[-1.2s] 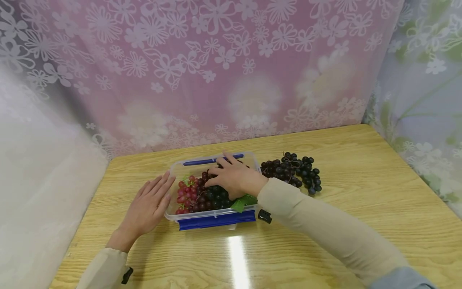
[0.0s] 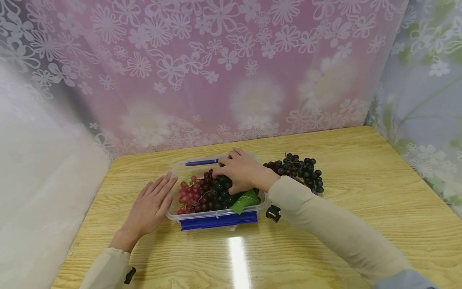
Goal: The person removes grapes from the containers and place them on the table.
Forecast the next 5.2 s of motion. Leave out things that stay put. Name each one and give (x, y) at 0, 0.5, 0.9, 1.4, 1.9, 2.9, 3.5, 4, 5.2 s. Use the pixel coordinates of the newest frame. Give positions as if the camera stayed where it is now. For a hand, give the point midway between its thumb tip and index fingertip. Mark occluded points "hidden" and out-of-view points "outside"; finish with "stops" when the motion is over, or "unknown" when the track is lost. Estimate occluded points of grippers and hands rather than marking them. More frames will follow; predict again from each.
large black grape bunch with green leaves: (230, 189) (232, 186) (234, 181) (237, 173) (240, 167) (278, 136) (332, 135) (364, 147) (350, 172)
right hand: (225, 183) (226, 169) (229, 160) (232, 152) (235, 142) (284, 101) (349, 97) (383, 107) (351, 127)

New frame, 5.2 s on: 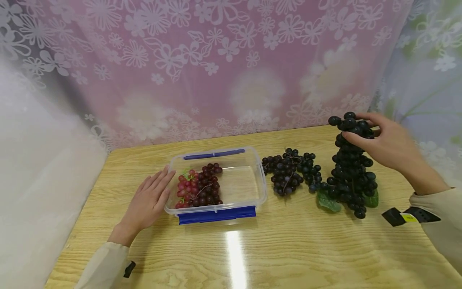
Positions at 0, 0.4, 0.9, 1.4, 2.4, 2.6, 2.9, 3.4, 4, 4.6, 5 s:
large black grape bunch with green leaves: (352, 169) (343, 167) (335, 166) (326, 164) (320, 165) (321, 165) (323, 166) stops
right hand: (354, 123) (338, 123) (321, 126) (310, 132) (302, 141) (302, 142) (304, 139) (297, 134) (273, 141) (239, 156) (221, 170)

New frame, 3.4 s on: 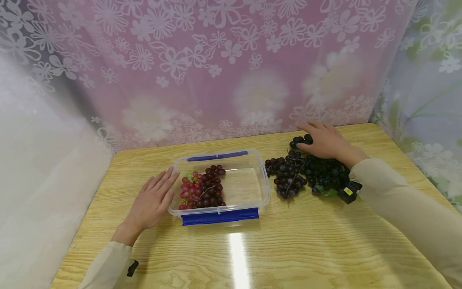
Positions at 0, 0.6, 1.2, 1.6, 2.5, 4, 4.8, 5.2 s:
dark red grape bunch: (212, 187) (212, 187) (212, 187) (212, 187) (212, 187) (210, 188) (207, 187) (205, 177)
right hand: (300, 135) (275, 142) (242, 157) (225, 170) (212, 192) (212, 200) (210, 188) (213, 175)

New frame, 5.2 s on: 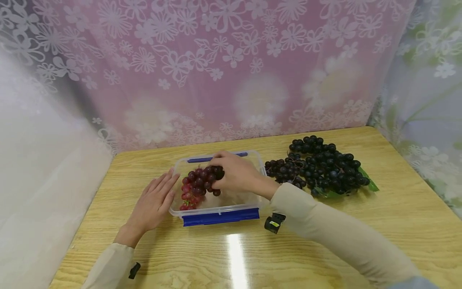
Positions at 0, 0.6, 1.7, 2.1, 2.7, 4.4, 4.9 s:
dark red grape bunch: (206, 178) (223, 157) (305, 119) (345, 116) (384, 127) hidden hidden
right hand: (214, 177) (232, 156) (306, 120) (347, 116) (390, 122) unknown

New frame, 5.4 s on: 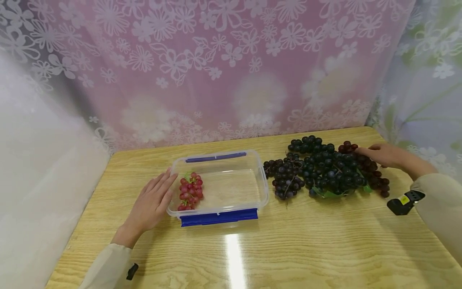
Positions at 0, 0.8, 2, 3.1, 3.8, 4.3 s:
right hand: (368, 149) (357, 138) (285, 143) (230, 157) (204, 182) (197, 188)

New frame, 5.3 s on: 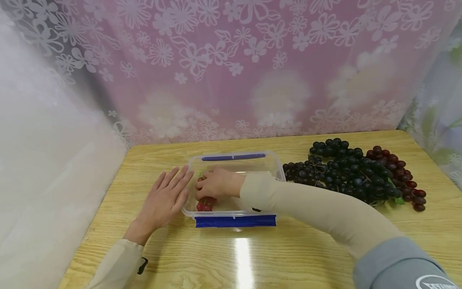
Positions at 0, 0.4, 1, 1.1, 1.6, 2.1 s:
small pink-red grape bunch: (206, 196) (207, 197) (213, 190) (214, 188) (233, 169) (269, 151)
right hand: (212, 200) (215, 198) (222, 189) (224, 186) (242, 168) (277, 150)

